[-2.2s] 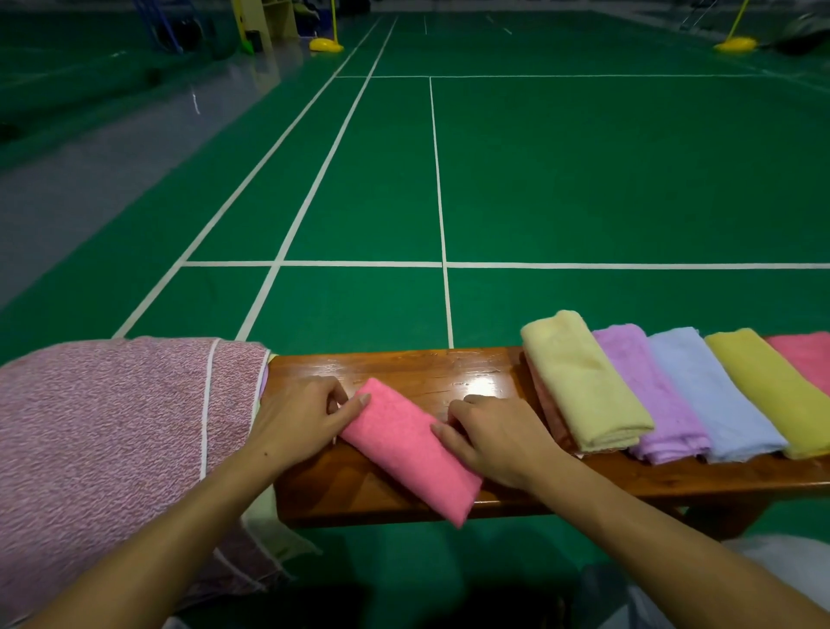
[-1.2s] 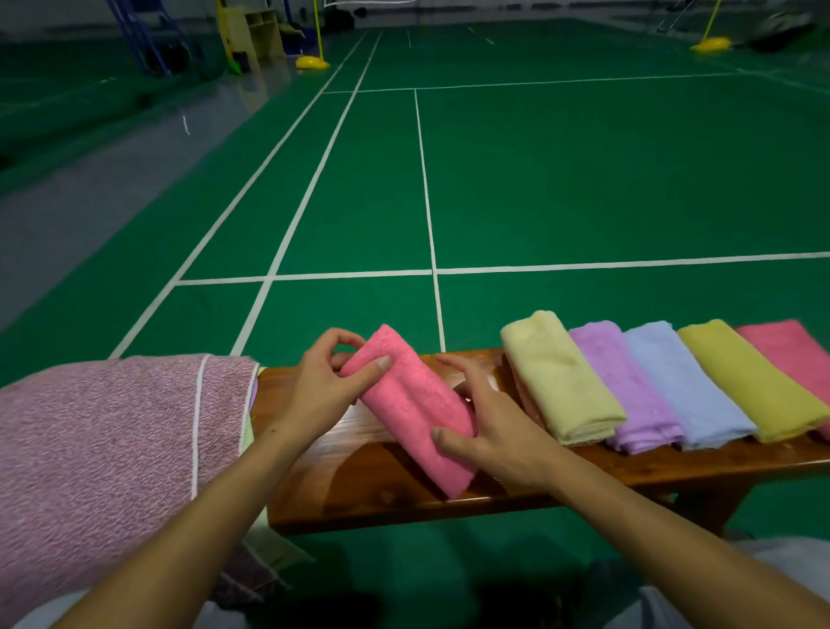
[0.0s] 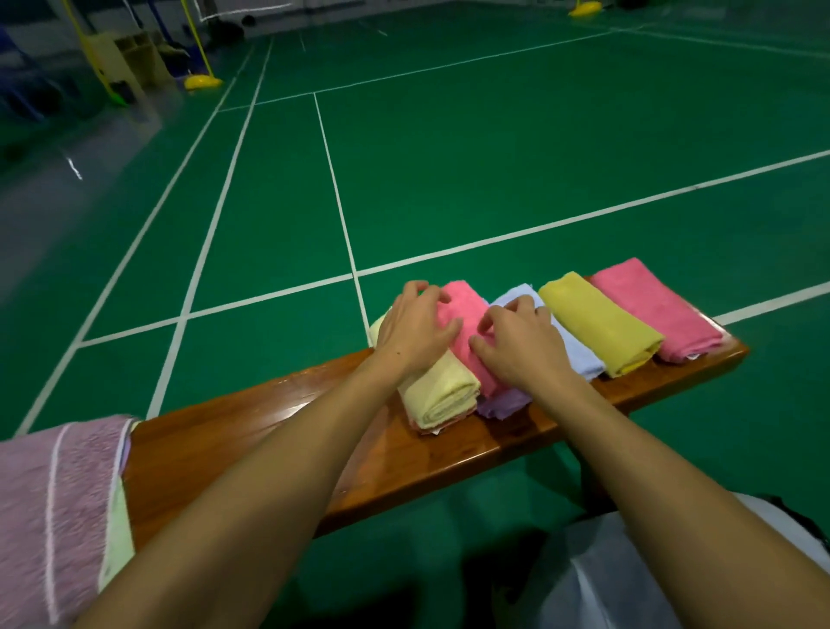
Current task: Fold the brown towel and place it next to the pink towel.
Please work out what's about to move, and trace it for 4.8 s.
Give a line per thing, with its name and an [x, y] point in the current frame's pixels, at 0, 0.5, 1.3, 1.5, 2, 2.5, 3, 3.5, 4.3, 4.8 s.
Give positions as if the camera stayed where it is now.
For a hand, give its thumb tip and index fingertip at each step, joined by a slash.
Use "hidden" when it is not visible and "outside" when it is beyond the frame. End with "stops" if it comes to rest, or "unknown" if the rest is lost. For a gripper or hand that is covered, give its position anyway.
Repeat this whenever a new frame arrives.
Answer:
brown speckled towel with leaf border: [23, 525] [23, 525] outside outside outside [237, 496] [270, 477] [260, 485] [203, 462] [197, 436]
left hand: [461, 318]/[448, 299] [226, 406]/[223, 391] outside outside outside [216, 468]/[218, 457] [214, 457]/[201, 441] [169, 481]/[152, 460] outside outside
right hand: [476, 336]/[486, 328] [261, 404]/[265, 390] outside/[18, 498] outside/[46, 523] [20, 475]/[31, 478] [295, 385]/[300, 387] [316, 415]/[328, 376] [310, 405]/[296, 401] [235, 317]/[261, 279] [239, 280]/[267, 264]

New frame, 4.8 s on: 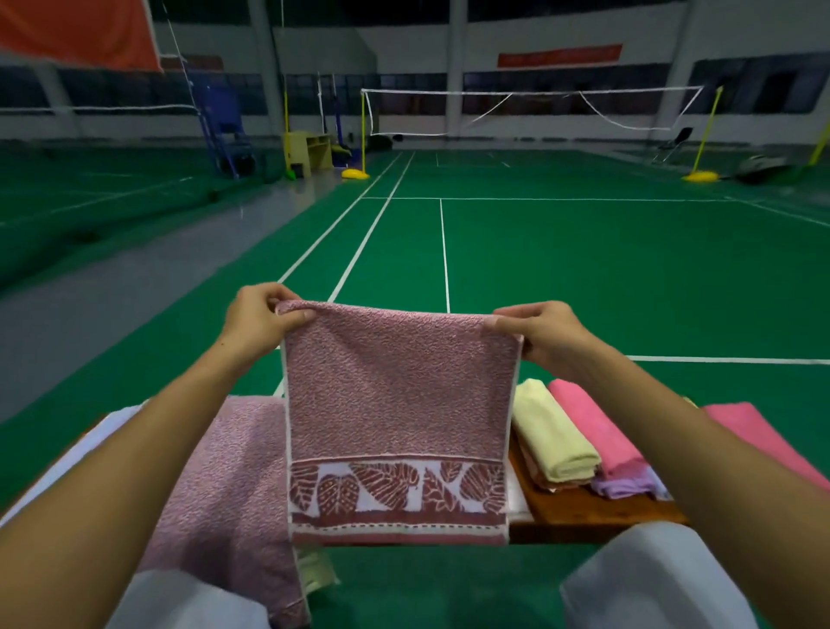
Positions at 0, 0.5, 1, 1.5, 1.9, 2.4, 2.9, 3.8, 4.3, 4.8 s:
brown speckled towel with leaf border: [399, 421] [395, 367] [411, 412] [393, 457] [391, 483] [396, 474] [389, 460] [389, 460] [378, 453] [385, 430]
left hand: [314, 315]/[303, 311] [294, 276]/[285, 296] [269, 264]/[268, 301] [319, 347]/[312, 372] [347, 369]/[339, 370] [412, 445]/[416, 433] [448, 465]/[470, 435] [421, 430]/[418, 423] [408, 416]/[402, 408] [404, 372]/[380, 372]
right hand: [483, 327]/[490, 322] [493, 313]/[514, 330] [509, 299]/[514, 320] [476, 375]/[479, 387] [463, 392]/[473, 390] [476, 453]/[491, 461] [448, 469]/[451, 463] [462, 444]/[461, 445] [438, 410]/[436, 406] [451, 373]/[449, 365]

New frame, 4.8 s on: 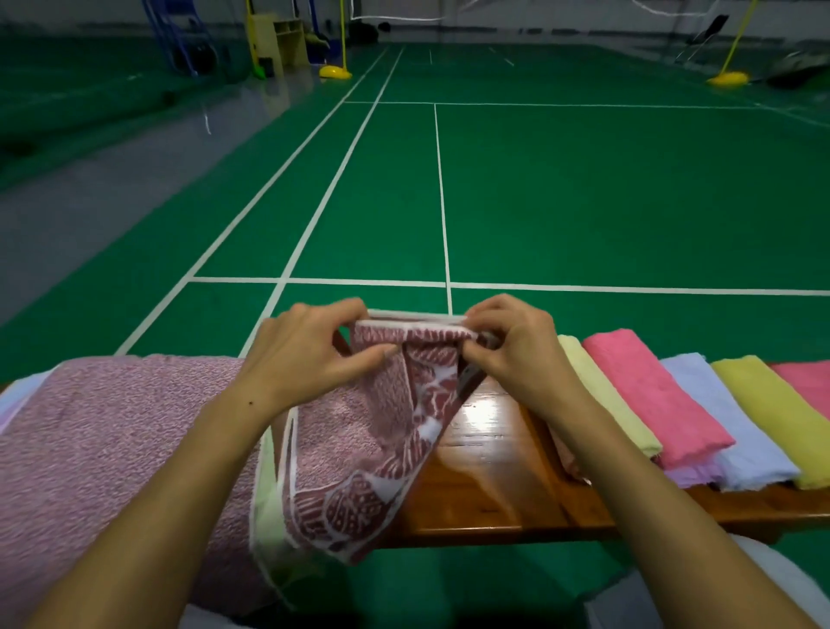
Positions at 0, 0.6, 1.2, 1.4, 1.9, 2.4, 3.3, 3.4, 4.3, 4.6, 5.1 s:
brown speckled towel with leaf border: [370, 428] [455, 321] [430, 446] [427, 455] [429, 472] [426, 466] [425, 458] [424, 450] [425, 439] stops
left hand: [396, 349]/[360, 343] [392, 243]/[387, 225] [392, 336]/[385, 335] [386, 337]/[374, 336] [393, 368]/[387, 357] [403, 512]/[417, 466] [390, 519]/[381, 506] [390, 502]/[376, 495] [375, 502]/[382, 492] [379, 487]/[378, 483] [362, 398]/[375, 412]
right hand: [463, 341]/[460, 329] [516, 244]/[524, 247] [456, 328]/[467, 342] [460, 330]/[467, 327] [448, 361]/[449, 356] [434, 493]/[447, 456] [454, 528]/[453, 503] [452, 521]/[451, 490] [463, 506]/[464, 484] [462, 487]/[468, 477] [463, 437]/[459, 410]

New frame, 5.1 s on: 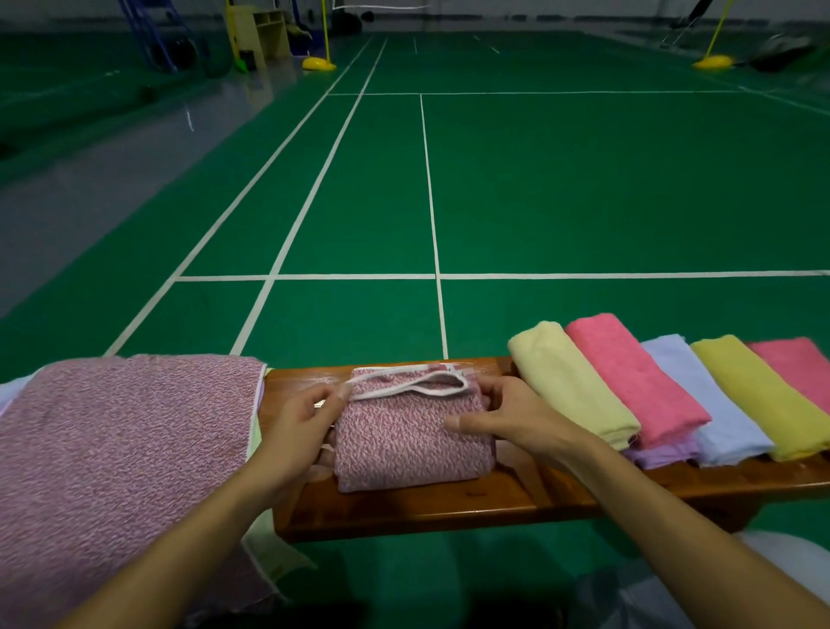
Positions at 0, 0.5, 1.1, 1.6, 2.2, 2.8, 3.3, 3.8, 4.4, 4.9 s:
brown speckled towel with leaf border: [411, 431] [412, 413] [415, 415] [410, 417] [413, 420] [408, 406] [405, 407] [405, 423] [400, 428] [400, 448]
left hand: [347, 389]/[361, 402] [369, 363]/[362, 367] [380, 356]/[366, 353] [400, 411]/[389, 380] [381, 447]/[384, 412] [368, 456]/[375, 429] [355, 408]/[356, 408] [360, 394]/[342, 418] [392, 410]/[386, 377] [378, 399]/[355, 397]
right hand: [446, 422]/[443, 397] [448, 370]/[450, 388] [467, 367]/[490, 385] [421, 422]/[429, 374] [449, 447]/[449, 416] [458, 443]/[449, 412] [462, 405]/[466, 412] [454, 392]/[468, 412] [411, 437]/[409, 388] [418, 445]/[435, 435]

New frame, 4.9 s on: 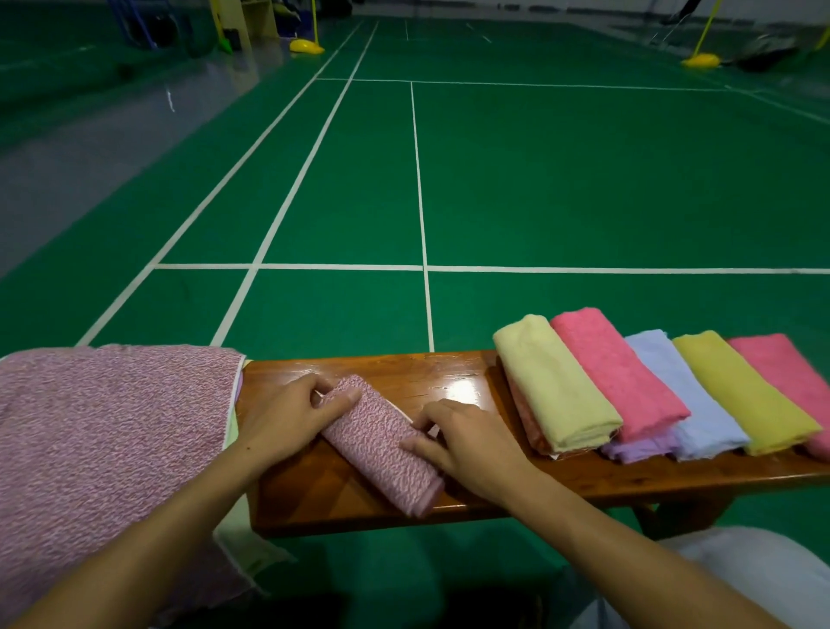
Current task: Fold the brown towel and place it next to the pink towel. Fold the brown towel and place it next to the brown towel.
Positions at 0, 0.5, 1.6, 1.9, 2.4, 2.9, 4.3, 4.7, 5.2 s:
brown speckled towel with leaf border: [381, 444] [389, 433] [699, 351] [677, 363] [681, 370] stops
brown speckled towel with leaf border: [104, 462] [104, 462] [104, 462] [104, 462] [104, 462] [104, 462] [157, 472] [355, 457] [382, 452]
left hand: [360, 393]/[336, 390] [384, 396]/[362, 375] [690, 326]/[662, 292] [680, 362]/[645, 349] [563, 353]/[556, 350] [174, 415]/[171, 418] [80, 398]/[68, 407] [302, 408]/[288, 415] [318, 421]/[285, 389]
right hand: [400, 440]/[417, 430] [383, 447]/[398, 390] [708, 358]/[697, 345] [694, 377]/[682, 364] [605, 347]/[597, 342] [248, 417]/[252, 409] [297, 371]/[315, 376] [459, 340]/[459, 337] [461, 413]/[457, 399]

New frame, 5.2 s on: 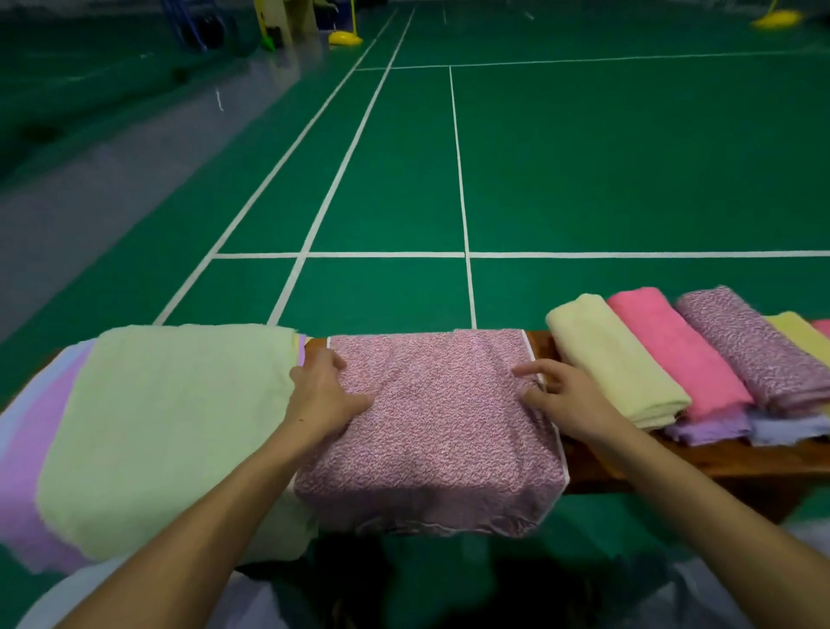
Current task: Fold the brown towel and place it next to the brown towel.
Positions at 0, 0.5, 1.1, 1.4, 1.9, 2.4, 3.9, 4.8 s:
brown speckled towel with leaf border: [434, 428] [429, 433] [434, 384] [438, 374] [431, 383] [447, 375] [419, 417] [407, 423]
left hand: [376, 395]/[345, 364] [358, 380]/[357, 371] [318, 263]/[314, 255] [294, 198]/[300, 206] [290, 264]/[286, 221] [272, 231]/[262, 230] [327, 297]/[314, 315] [478, 402]/[503, 364]
right hand: [516, 391]/[512, 377] [523, 370]/[514, 360] [559, 264]/[549, 241] [582, 234]/[564, 215] [572, 298]/[574, 279] [606, 247]/[645, 267] [499, 317]/[516, 310] [488, 410]/[485, 375]

